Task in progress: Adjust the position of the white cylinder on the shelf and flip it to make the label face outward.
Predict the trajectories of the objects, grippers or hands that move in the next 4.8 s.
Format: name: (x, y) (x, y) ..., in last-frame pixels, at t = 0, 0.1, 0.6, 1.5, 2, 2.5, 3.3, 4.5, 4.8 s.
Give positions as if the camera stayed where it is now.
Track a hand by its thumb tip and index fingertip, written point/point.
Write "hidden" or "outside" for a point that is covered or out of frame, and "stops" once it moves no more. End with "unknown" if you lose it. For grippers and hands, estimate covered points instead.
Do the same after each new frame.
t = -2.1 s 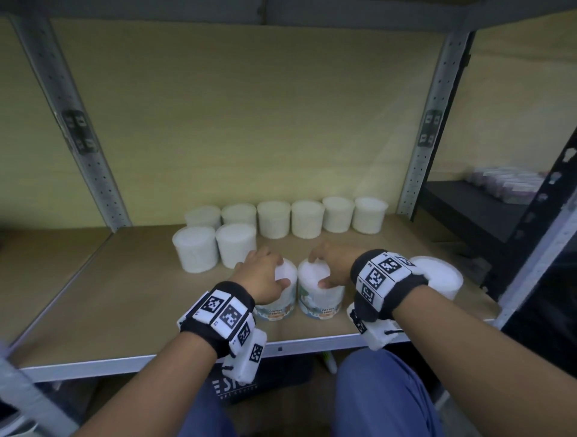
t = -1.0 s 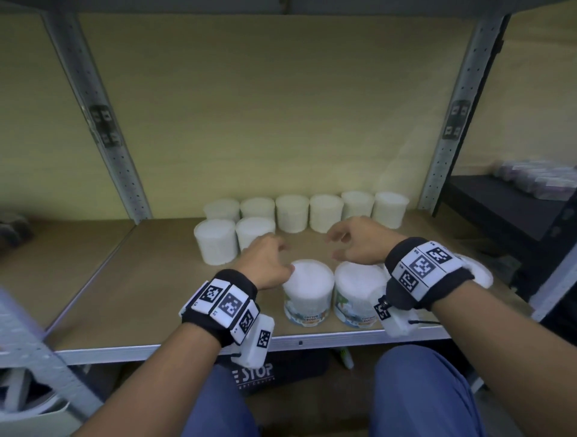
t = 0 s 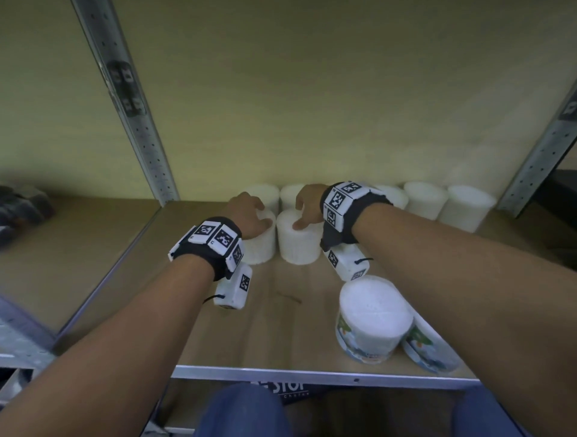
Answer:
right hand: (296, 224)/(302, 204) (296, 225)/(301, 204) (301, 228)/(296, 207) (298, 227)/(288, 205) (286, 225)/(298, 206) (303, 228)/(288, 207) stops

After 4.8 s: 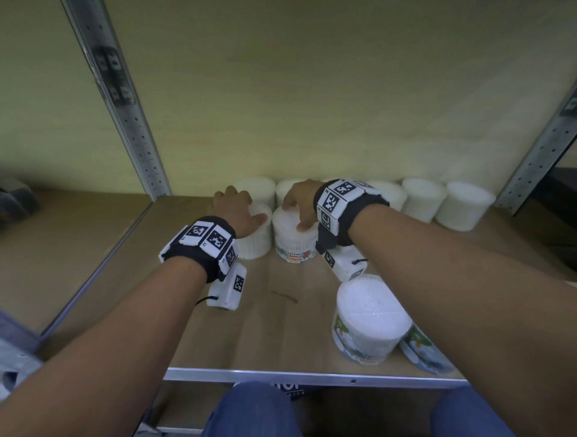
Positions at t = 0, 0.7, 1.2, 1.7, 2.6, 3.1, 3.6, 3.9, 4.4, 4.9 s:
white cylindrical tub with label: (253, 234) (254, 233) (254, 233) (255, 233) (254, 232) (253, 232) (243, 252) (231, 279) (235, 327) (235, 330)
white cylindrical tub with label: (295, 236) (293, 237) (293, 236) (295, 236) (295, 235) (294, 236) (288, 253) (285, 281) (301, 327) (304, 321)
left hand: (265, 214)/(248, 200) (260, 203)/(251, 192) (260, 217)/(258, 197) (263, 210)/(246, 199) (264, 216)/(251, 201) (254, 215)/(259, 192) (244, 235)/(247, 211) (231, 268)/(247, 241) (239, 312)/(258, 277) (256, 274)/(274, 251)
right hand: (298, 226)/(288, 203) (291, 240)/(287, 216) (294, 237)/(291, 218) (297, 222)/(289, 201) (295, 227)/(286, 203) (296, 226)/(289, 205) (301, 236)/(291, 221) (296, 278)/(274, 240) (311, 317)/(280, 277) (307, 288)/(292, 252)

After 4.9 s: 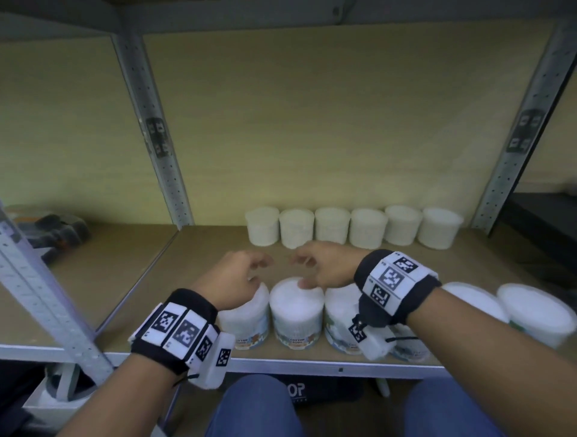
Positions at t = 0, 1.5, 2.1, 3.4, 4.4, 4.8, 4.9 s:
left hand: (260, 276)/(274, 260) (415, 214)/(400, 212) (415, 216)/(407, 205) stops
right hand: (297, 285)/(288, 261) (435, 215)/(443, 207) (452, 212)/(434, 208) (430, 215)/(438, 207) (430, 216)/(436, 203) (433, 211)/(432, 198) (429, 211)/(441, 202)

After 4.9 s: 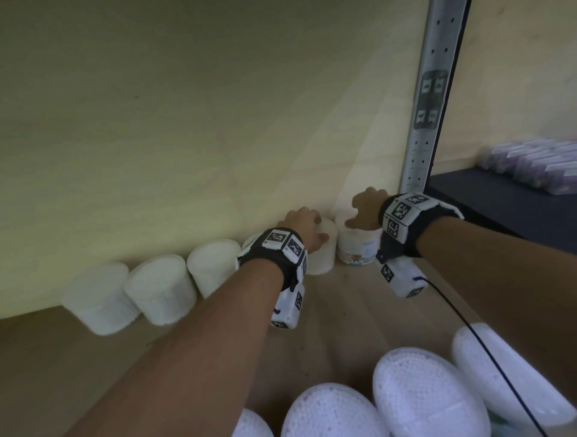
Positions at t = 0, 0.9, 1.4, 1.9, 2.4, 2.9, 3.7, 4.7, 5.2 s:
white cylindrical tub with label: (320, 250) (321, 250) (319, 250) (318, 252) (321, 252) (321, 253) (320, 252) (323, 257) (345, 285)
left hand: (327, 234)/(317, 220) (327, 233)/(318, 220) (326, 235)/(318, 220) (307, 236)/(332, 229) (333, 232)/(311, 221) (312, 236)/(330, 223) (314, 232)/(321, 217) (322, 240)/(325, 226) unknown

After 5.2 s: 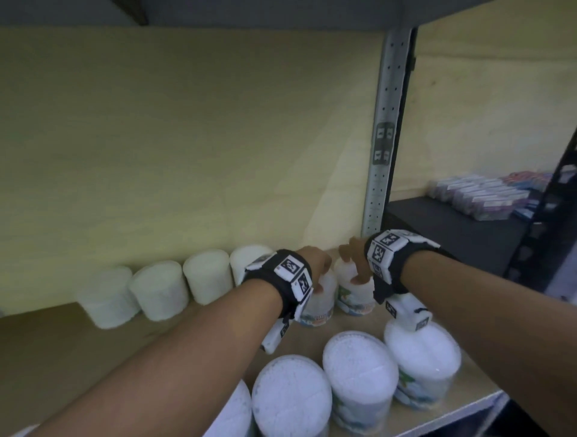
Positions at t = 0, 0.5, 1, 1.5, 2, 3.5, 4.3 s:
white cylindrical tub with label: (312, 288) (333, 317) (336, 320) (321, 325) stops
white cylindrical tub with label: (249, 261) (249, 261) (249, 261) (249, 261) (240, 272) stops

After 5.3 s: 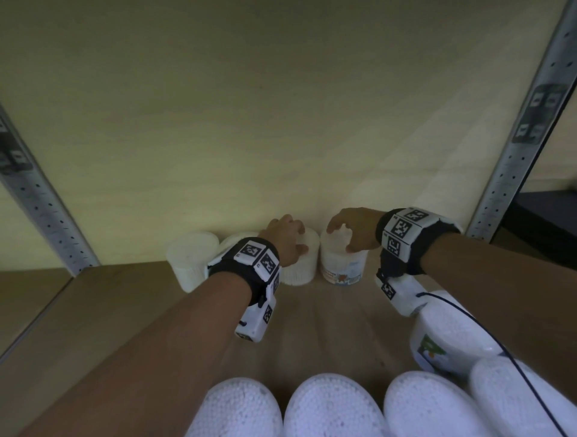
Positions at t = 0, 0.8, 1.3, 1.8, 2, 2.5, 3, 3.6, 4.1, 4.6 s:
white cylindrical tub with label: (343, 259) (343, 258) (343, 258) (344, 258) (344, 258) (344, 258) (344, 258) (343, 258) (352, 280) (364, 307)
white cylindrical tub with label: (299, 259) (299, 259) (299, 260) (301, 263) (301, 261) (299, 260) (299, 259) (300, 259) (302, 263) (311, 308)
left hand: (307, 247)/(301, 232) (306, 246)/(302, 231) (306, 248)/(303, 232) (313, 244)/(298, 231) (314, 245)/(300, 230) (307, 236)/(295, 224) (292, 246)/(306, 231) (310, 244)/(299, 226) (310, 250)/(304, 230) (320, 296)/(312, 268)
right hand: (344, 244)/(329, 226) (341, 243)/(333, 224) (336, 248)/(336, 225) (336, 247)/(336, 224) (336, 246)/(335, 224) (335, 246)/(335, 223) (337, 248)/(336, 226) (334, 251)/(340, 231) unknown

